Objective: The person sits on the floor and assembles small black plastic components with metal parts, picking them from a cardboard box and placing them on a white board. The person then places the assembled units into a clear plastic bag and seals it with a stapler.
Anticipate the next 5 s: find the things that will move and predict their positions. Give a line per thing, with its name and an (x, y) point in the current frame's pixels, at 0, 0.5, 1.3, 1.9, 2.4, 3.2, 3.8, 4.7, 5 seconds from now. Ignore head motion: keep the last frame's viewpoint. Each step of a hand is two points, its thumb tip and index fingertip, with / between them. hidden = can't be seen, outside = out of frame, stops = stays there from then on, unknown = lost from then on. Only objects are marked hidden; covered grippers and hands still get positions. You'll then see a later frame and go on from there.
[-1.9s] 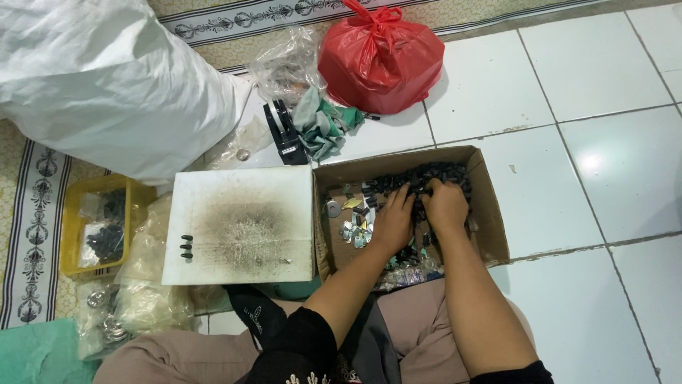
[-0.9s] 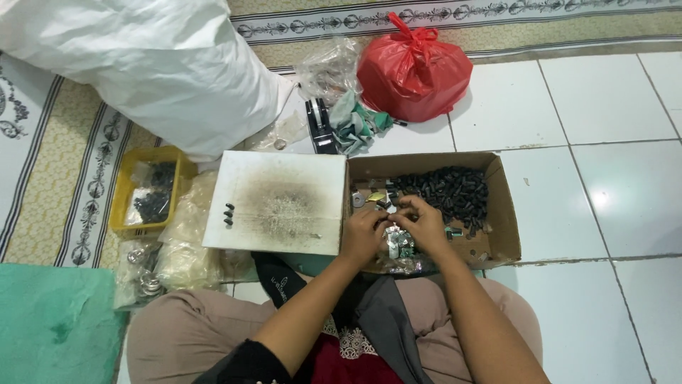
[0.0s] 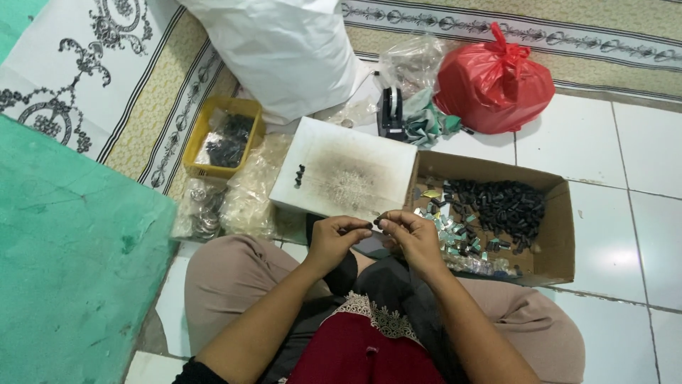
small black plastic component: (377, 222) (353, 220) (308, 165) (300, 161) stops
small black plastic component: hidden hidden hidden hidden hidden hidden hidden (479, 208) (451, 220)
left hand: (368, 231)/(368, 223) (349, 225)/(347, 216) (289, 166)/(289, 154) (276, 146)/(281, 140) (275, 148)/(275, 142) (433, 220)/(437, 212) (495, 209)/(501, 203) (490, 213)/(483, 209) (454, 225)/(451, 225)
right hand: (379, 222)/(380, 218) (354, 218)/(354, 215) (306, 164)/(308, 160) (299, 158)/(301, 155) (327, 170)/(325, 161) (493, 219)/(500, 215) (520, 212)/(520, 203) (492, 208)/(493, 206) (462, 219)/(460, 220)

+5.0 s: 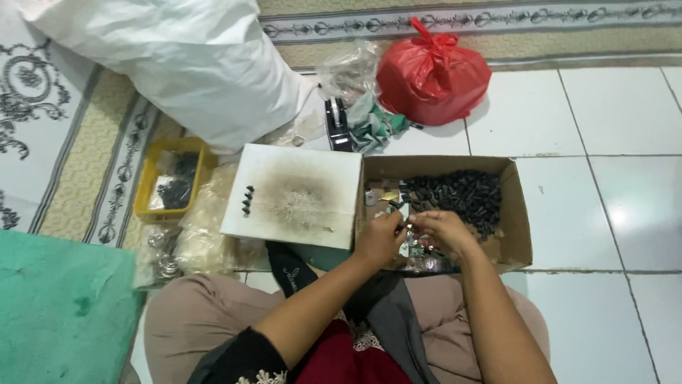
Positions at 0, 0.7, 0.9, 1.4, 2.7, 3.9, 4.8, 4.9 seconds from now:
small black plastic component: (410, 220) (330, 258) (324, 257) (304, 234) (253, 184) stops
left hand: (403, 228)/(399, 228) (315, 265)/(313, 260) (305, 267)/(305, 259) (282, 247)/(280, 235) (204, 199)/(197, 188) (207, 201)/(202, 189) (439, 219)/(445, 212) (442, 218)/(446, 216)
right hand: (411, 221)/(411, 221) (319, 262)/(325, 261) (312, 263)/(319, 262) (286, 240)/(290, 235) (261, 198)/(266, 191) (345, 192)/(343, 183) (460, 215)/(455, 208) (456, 213)/(453, 207)

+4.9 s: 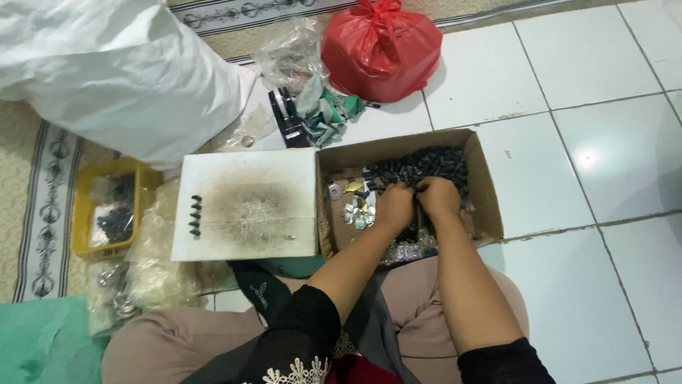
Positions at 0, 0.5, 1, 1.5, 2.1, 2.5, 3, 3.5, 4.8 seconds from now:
small black plastic component: (419, 188) (413, 184) (359, 207) (287, 262) (256, 273) (240, 277) (221, 252) (212, 230) (206, 229)
left hand: (407, 201)/(411, 197) (400, 192)/(398, 191) (348, 227)/(349, 219) (275, 290)/(274, 278) (245, 295)/(244, 281) (235, 290)/(232, 281) (211, 267)/(207, 256) (191, 257)/(189, 248) (252, 253)/(249, 241)
right hand: (421, 192)/(418, 186) (416, 183)/(418, 179) (358, 215)/(362, 210) (278, 273)/(279, 265) (242, 287)/(245, 282) (222, 292)/(224, 287) (205, 267)/(207, 256) (200, 234)/(199, 229) (392, 203)/(393, 192)

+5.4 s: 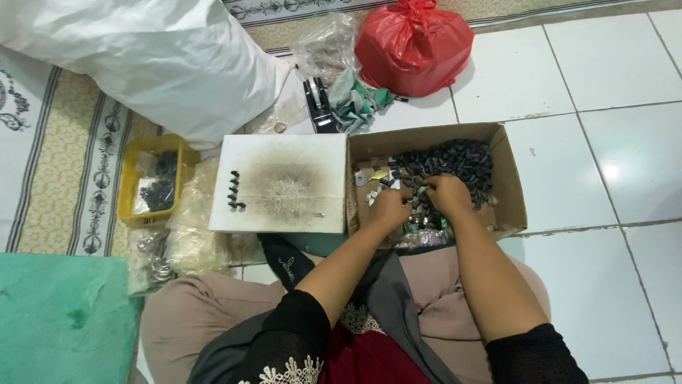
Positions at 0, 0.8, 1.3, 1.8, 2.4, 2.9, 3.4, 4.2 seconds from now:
small black plastic component: hidden (421, 176) (346, 216) (287, 237) (274, 217) (266, 219) (268, 197) (243, 192)
left hand: (407, 205)/(408, 199) (401, 192)/(409, 183) (336, 223)/(335, 217) (269, 247)/(264, 244) (248, 233)/(248, 226) (246, 229)/(246, 223) (244, 213)/(244, 206) (264, 216)/(265, 220)
right hand: (430, 188)/(426, 184) (415, 179)/(421, 173) (344, 226)/(347, 217) (277, 242)/(282, 238) (259, 222)/(259, 220) (247, 222)/(250, 219) (246, 211)/(253, 200) (232, 191)/(231, 185)

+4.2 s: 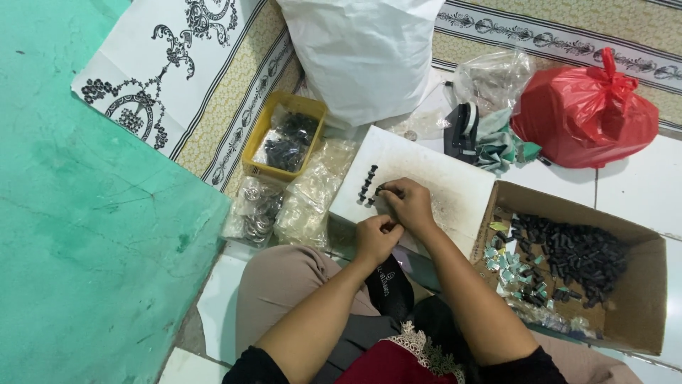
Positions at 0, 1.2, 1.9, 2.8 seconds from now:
left hand: (400, 227)/(399, 231) (399, 227)/(397, 237) (498, 258)/(503, 247) (542, 245)/(550, 243)
right hand: (384, 191)/(384, 184) (381, 199)/(380, 189) (565, 270)/(562, 260) (583, 277)/(578, 268)

